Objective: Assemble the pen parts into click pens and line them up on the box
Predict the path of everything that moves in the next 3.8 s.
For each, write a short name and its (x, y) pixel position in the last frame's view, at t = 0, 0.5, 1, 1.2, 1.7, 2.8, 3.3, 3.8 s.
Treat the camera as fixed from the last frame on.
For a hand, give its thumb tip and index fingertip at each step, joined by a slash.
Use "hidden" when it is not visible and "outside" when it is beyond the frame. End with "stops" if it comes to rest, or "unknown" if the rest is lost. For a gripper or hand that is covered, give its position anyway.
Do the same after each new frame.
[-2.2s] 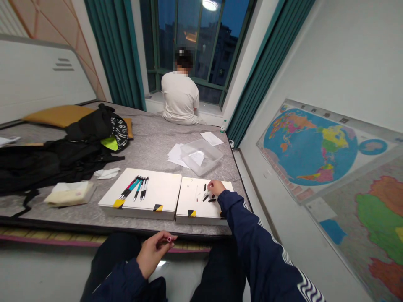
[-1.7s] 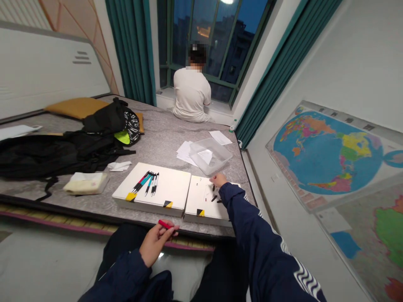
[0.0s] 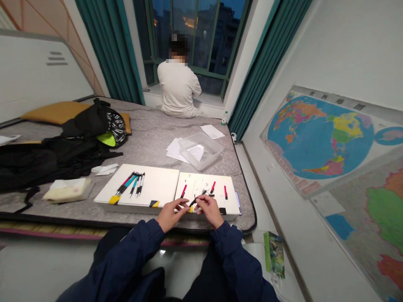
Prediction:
black pen grip section: (196, 200) (164, 230) (146, 226) (148, 225) (165, 223) (165, 246) (171, 253) outside
left hand: (188, 208)/(188, 202) (168, 233)/(169, 230) (146, 232)/(148, 227) (150, 230)/(150, 226) (167, 230)/(172, 223) (163, 251)/(171, 246) (167, 257)/(172, 254) outside
right hand: (196, 200)/(196, 200) (208, 184)/(209, 185) (204, 185)/(204, 182) (203, 182)/(205, 180) (170, 220)/(170, 217) (173, 244)/(175, 251) (178, 255)/(177, 262) outside

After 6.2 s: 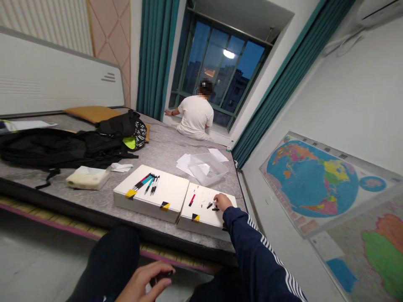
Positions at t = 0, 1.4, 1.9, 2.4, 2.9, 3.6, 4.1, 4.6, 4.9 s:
black pen grip section: hidden (179, 252) (183, 250) (186, 200) (184, 194) (184, 193) (198, 206) (197, 213) (194, 219)
small metal spring: hidden hidden hidden hidden hidden (218, 203) (207, 206) (201, 212) hidden
right hand: (213, 201)/(214, 199) (216, 194)/(219, 194) (232, 205)/(232, 205) (227, 205)/(226, 207) (219, 205)/(220, 203) (219, 203)/(220, 203) (209, 205)/(210, 205) (202, 213)/(201, 212) (203, 212)/(201, 210)

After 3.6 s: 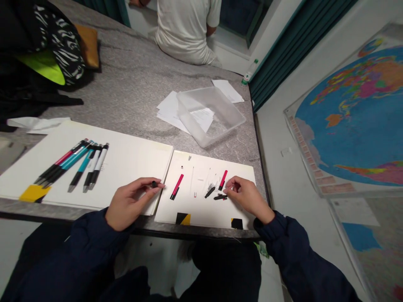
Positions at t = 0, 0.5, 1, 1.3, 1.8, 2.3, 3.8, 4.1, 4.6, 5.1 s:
black pen grip section: (154, 185) (182, 220) (173, 259) (164, 271) outside outside hidden hidden hidden hidden
thin white ink refill: (191, 180) (191, 180) (191, 180) (191, 180) (191, 180) (190, 180) hidden hidden hidden outside
small metal spring: (225, 190) (202, 221) (183, 258) hidden hidden hidden hidden hidden hidden hidden
left hand: (158, 190)/(159, 182) (179, 226)/(189, 216) (174, 261)/(187, 249) (164, 280)/(178, 267) outside outside/(116, 299) unknown
right hand: (226, 190)/(228, 188) (204, 222)/(207, 218) (183, 260)/(181, 259) (186, 258)/(180, 252) (189, 183)/(190, 185) (188, 189)/(188, 190) unknown

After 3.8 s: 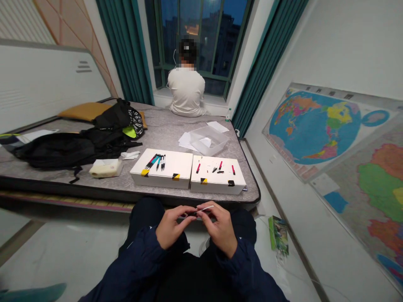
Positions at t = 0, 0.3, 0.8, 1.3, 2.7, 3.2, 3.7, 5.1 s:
black pen grip section: (191, 214) (193, 218) (198, 225) (202, 229) (192, 218) (190, 215) (189, 212) (188, 209)
thin white ink refill: (205, 208) (203, 213) (202, 222) (207, 225) (195, 216) (193, 214) (191, 211) (189, 200)
left hand: (194, 218)/(198, 213) (196, 222)/(200, 218) (200, 227)/(204, 224) (205, 233)/(209, 226) (193, 219)/(199, 217) unknown
right hand: (201, 213)/(197, 212) (201, 219)/(201, 211) (209, 217)/(207, 223) (213, 218)/(212, 225) (218, 166)/(220, 166) (214, 165)/(215, 164) stops

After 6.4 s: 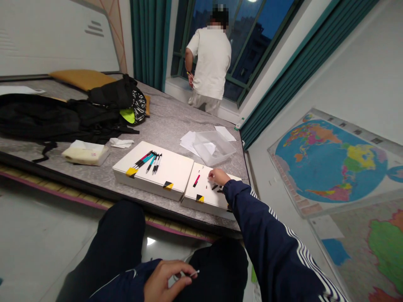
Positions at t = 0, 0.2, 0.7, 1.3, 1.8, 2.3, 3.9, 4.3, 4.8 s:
red pen barrel: (196, 180) (196, 180) (196, 180) (196, 180) (194, 184) (191, 186) (186, 265) (187, 279) (187, 280)
black pen grip section: (187, 278) (185, 275) (185, 273) (182, 262) (175, 265) (154, 263) (149, 296) outside outside
thin white ink refill: (195, 273) (191, 271) (189, 266) (184, 253) (179, 250) (157, 253) (155, 281) outside (170, 300)
left hand: (193, 279)/(195, 276) (191, 276)/(193, 275) (188, 271)/(191, 271) (184, 259)/(188, 259) (179, 256)/(183, 260) (170, 255)/(172, 261) (179, 292)/(185, 271) outside/(194, 286) (184, 301)/(194, 286)
right hand: (208, 178)/(210, 177) (211, 177)/(212, 175) (206, 179)/(207, 176) (225, 180)/(226, 178) (199, 187)/(198, 183) (196, 188)/(194, 188) (202, 280)/(202, 284) (203, 291)/(206, 288) (205, 295)/(206, 281)

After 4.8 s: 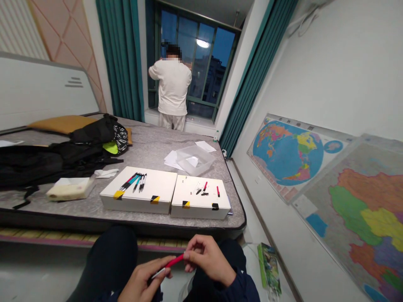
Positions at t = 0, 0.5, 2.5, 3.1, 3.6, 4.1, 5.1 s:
red pen barrel: (174, 262) (176, 260) hidden hidden (155, 242) (170, 234) (159, 252)
black pen grip section: (150, 279) (151, 277) hidden hidden (135, 254) (145, 256) hidden
thin white ink refill: (159, 273) (159, 269) hidden hidden (142, 247) (152, 247) (132, 262)
small white click plunger: hidden hidden hidden hidden (193, 180) (177, 220) (177, 231)
right hand: (183, 255)/(188, 253) (183, 256)/(188, 256) (203, 180)/(205, 179) unknown

